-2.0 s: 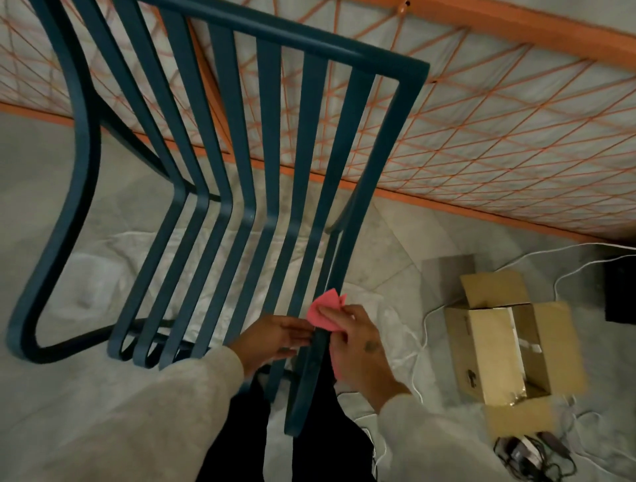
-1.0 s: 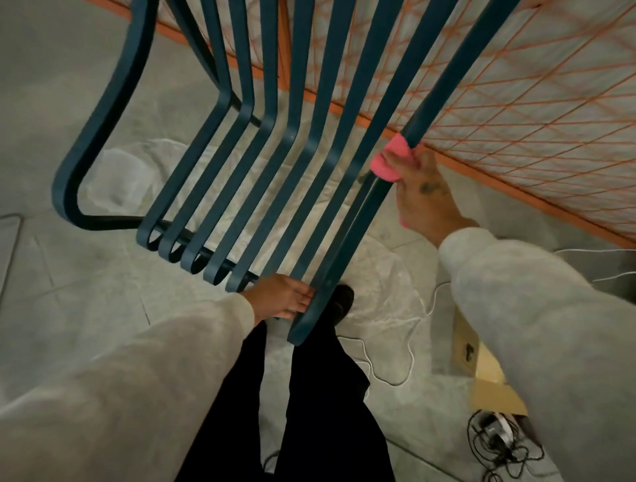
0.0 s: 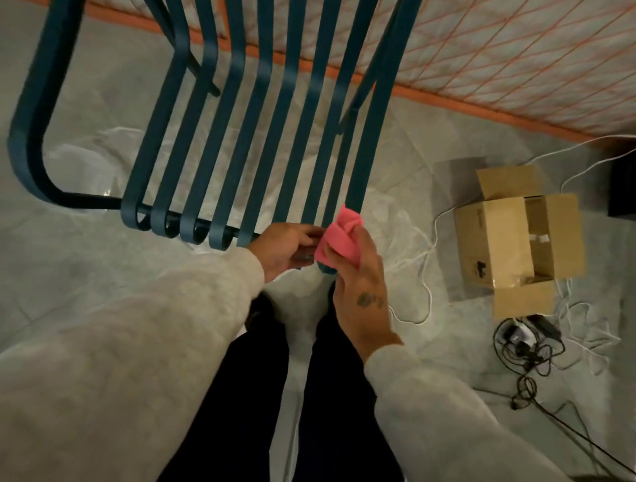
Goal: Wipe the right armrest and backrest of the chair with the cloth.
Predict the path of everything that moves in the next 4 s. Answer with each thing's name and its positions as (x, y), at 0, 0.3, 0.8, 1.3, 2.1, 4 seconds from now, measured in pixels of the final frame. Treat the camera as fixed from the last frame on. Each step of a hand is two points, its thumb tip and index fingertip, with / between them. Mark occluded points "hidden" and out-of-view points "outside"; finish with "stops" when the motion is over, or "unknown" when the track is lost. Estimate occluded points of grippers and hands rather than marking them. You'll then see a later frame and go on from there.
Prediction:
pink cloth: (340, 240) (356, 289) (375, 169) (377, 150) outside (340, 255)
left hand: (312, 243)/(328, 235) (314, 246)/(329, 241) (345, 174)/(357, 168) (380, 99)/(393, 107) (354, 145)/(365, 156) (274, 296)/(286, 288)
right hand: (336, 263)/(340, 223) (370, 279)/(375, 257) (396, 114)/(371, 135) (390, 128)/(386, 105) outside (304, 283)/(314, 286)

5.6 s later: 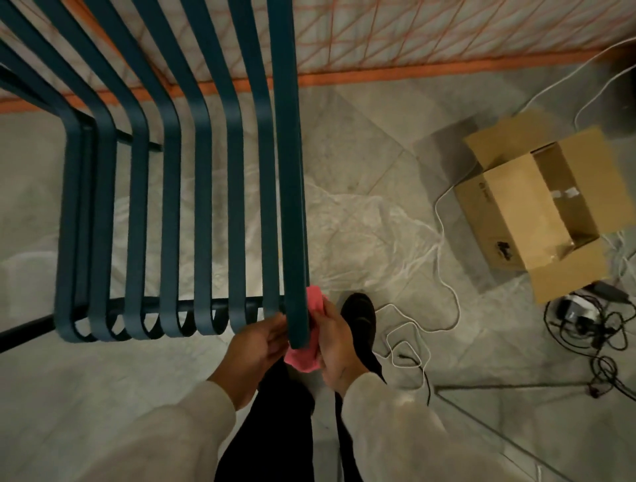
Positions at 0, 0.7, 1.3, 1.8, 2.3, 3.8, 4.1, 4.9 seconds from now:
pink cloth: (310, 333) (283, 245) (269, 104) outside (275, 130) hidden hidden outside
left hand: (279, 322)/(299, 322) (259, 252)/(286, 250) (249, 134)/(255, 141) (238, 125)/(262, 144) (231, 118)/(268, 132) outside unknown
right hand: (314, 308)/(302, 296) (291, 285)/(253, 236) unknown

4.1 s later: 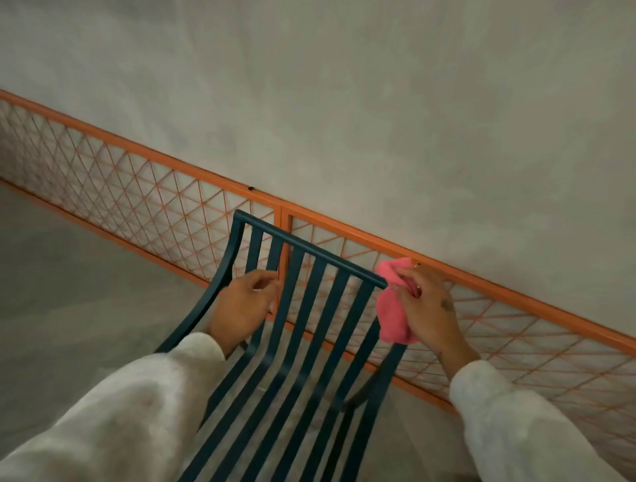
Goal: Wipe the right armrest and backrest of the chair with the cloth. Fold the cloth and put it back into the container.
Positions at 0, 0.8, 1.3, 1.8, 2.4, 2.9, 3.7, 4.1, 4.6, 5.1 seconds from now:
pink cloth: (394, 301) (254, 213) (214, 257) (195, 282) (114, 382) (109, 422) outside outside outside outside
left hand: (279, 280)/(280, 273) (184, 275)/(190, 273) (149, 319)/(161, 319) (114, 359)/(129, 357) (83, 384)/(99, 373) (67, 400)/(87, 382) outside outside outside outside
right hand: (395, 284)/(393, 269) (251, 216)/(251, 209) (224, 277)/(208, 260) (205, 292)/(189, 285) (118, 367)/(105, 359) (114, 396)/(130, 373) outside outside outside outside

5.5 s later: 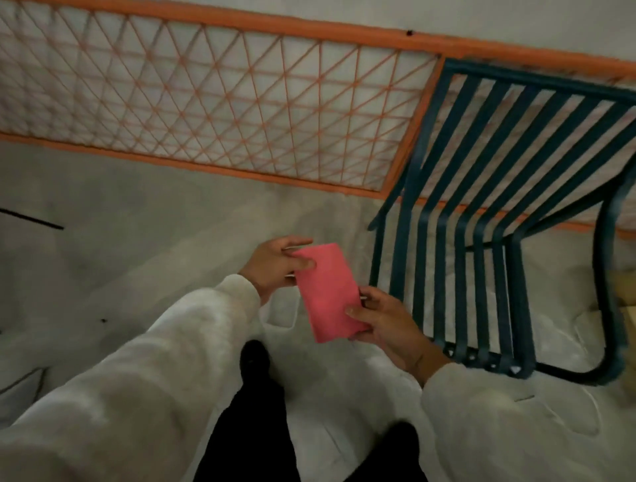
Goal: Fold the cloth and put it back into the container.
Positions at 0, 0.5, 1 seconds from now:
pink cloth: (327, 292) (279, 280) (283, 295)
left hand: (314, 268)/(314, 243) (277, 261)/(284, 259) (281, 284)/(285, 288)
right hand: (344, 309)/(344, 294) (286, 288)/(290, 284) (275, 325)/(284, 321)

